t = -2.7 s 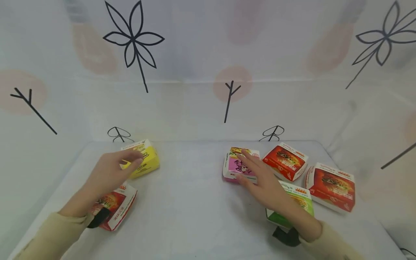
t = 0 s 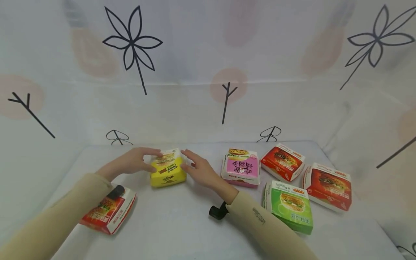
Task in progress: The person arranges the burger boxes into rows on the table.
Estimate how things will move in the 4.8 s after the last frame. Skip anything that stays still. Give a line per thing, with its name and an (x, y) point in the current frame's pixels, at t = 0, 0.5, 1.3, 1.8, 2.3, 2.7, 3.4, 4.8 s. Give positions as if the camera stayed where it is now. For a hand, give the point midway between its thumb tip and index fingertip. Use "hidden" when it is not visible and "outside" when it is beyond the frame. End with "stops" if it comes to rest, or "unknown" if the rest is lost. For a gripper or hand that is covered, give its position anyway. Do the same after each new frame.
right hand: (186, 158) (186, 155) (190, 161) (190, 161) (193, 162) (191, 163) (184, 167) (185, 169)

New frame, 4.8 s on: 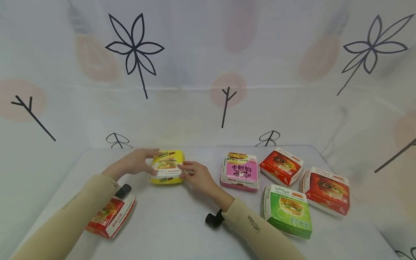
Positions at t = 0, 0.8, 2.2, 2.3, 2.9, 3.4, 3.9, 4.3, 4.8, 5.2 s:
red burger box: (109, 214) (109, 214) (106, 210) (108, 210) (119, 212) (137, 214) (154, 211) (161, 209) stops
left hand: (165, 164) (165, 161) (100, 195) (101, 196) (112, 199) (132, 200) (148, 197) (156, 196) (158, 202) (156, 202)
right hand: (184, 171) (185, 169) (184, 169) (184, 169) (184, 169) (187, 176) (181, 189) (179, 194) stops

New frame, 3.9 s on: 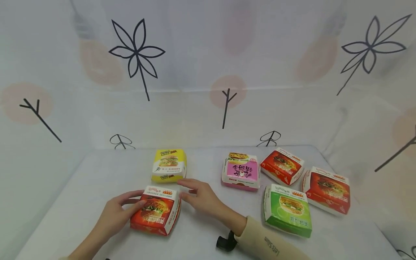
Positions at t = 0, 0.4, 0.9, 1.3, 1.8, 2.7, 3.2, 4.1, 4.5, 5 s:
red burger box: (156, 210) (164, 208) stops
left hand: (150, 197) (158, 195) (160, 202) (158, 202) (154, 203) (159, 211) (161, 212) (157, 213) (154, 210) (156, 210)
right hand: (182, 189) (181, 194) (182, 194) (182, 196) (185, 198) (181, 205) (184, 205) (188, 201) (188, 200) (188, 204)

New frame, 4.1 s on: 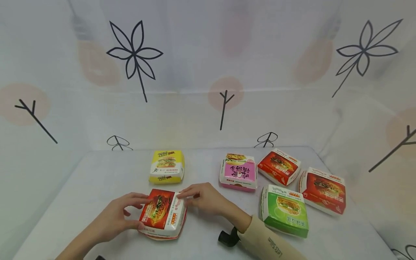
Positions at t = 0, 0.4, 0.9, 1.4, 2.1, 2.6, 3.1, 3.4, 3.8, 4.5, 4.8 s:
red burger box: (163, 214) (163, 212) (162, 212) (162, 213) (162, 211) (162, 208) (162, 204) (163, 202) stops
left hand: (155, 214) (152, 211) (154, 211) (157, 212) (166, 213) (166, 209) (164, 209) unknown
right hand: (186, 201) (186, 200) (186, 205) (184, 203) (177, 208) (178, 206) (178, 203) (178, 202) (178, 201) stops

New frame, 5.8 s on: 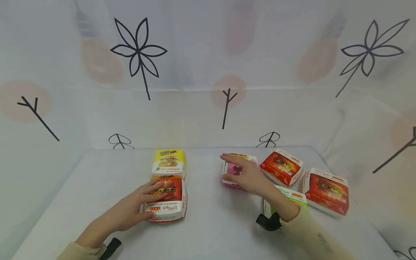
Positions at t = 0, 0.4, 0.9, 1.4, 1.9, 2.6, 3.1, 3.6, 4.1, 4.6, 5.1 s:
pink burger box: (240, 172) (240, 172) (241, 172) (237, 172) (227, 171) (215, 169) (214, 169) (213, 169) (211, 170) (213, 171) (215, 170)
right hand: (227, 167) (248, 156) (256, 160) (251, 163) (241, 162) (229, 160) unknown

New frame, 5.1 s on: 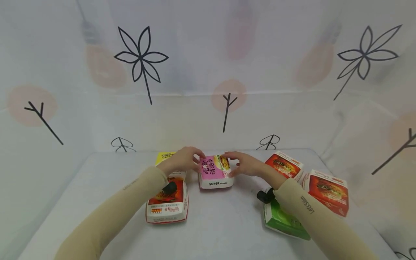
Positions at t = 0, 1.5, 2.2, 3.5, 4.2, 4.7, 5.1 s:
right hand: (230, 165) (236, 165) (231, 169) (228, 165) (259, 163) (299, 189) (302, 204)

